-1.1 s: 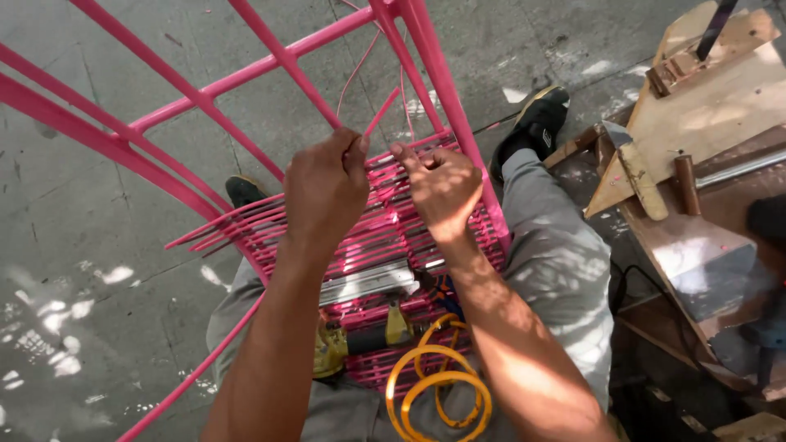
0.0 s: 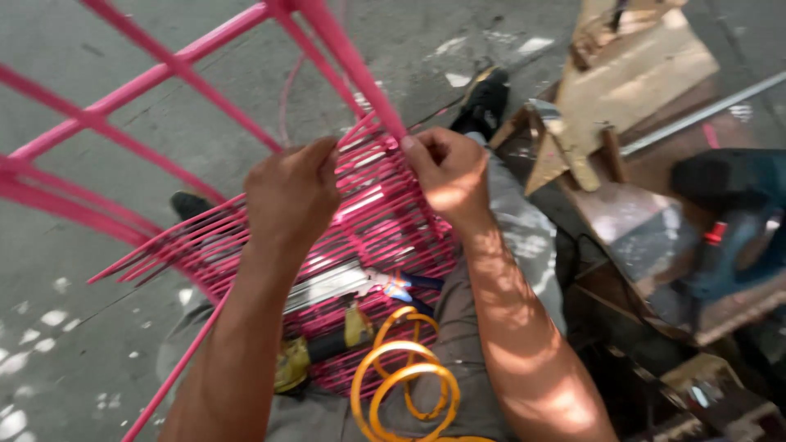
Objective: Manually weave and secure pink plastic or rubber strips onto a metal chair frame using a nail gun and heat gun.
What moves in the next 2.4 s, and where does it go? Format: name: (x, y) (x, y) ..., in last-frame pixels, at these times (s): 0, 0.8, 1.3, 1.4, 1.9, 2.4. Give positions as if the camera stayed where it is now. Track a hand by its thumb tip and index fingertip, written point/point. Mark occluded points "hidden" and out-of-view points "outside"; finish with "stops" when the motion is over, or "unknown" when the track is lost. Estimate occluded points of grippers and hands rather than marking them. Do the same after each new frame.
pink plastic strip: (217, 313) (366, 234) (366, 235) (367, 236) (372, 247) (376, 249)
knife with wooden handle: (564, 145) (561, 167) (546, 179) (545, 178) (548, 178) (542, 174)
left hand: (338, 156)/(339, 151) (495, 169)/(498, 165) (505, 170)/(491, 169) (521, 166)/(492, 166) (493, 177)/(492, 172) (489, 175)/(488, 170)
right hand: (424, 130)/(428, 148) (567, 186)/(566, 152) (557, 192)/(547, 156) (559, 192)/(547, 155) (560, 192)/(547, 162) (559, 183)/(542, 157)

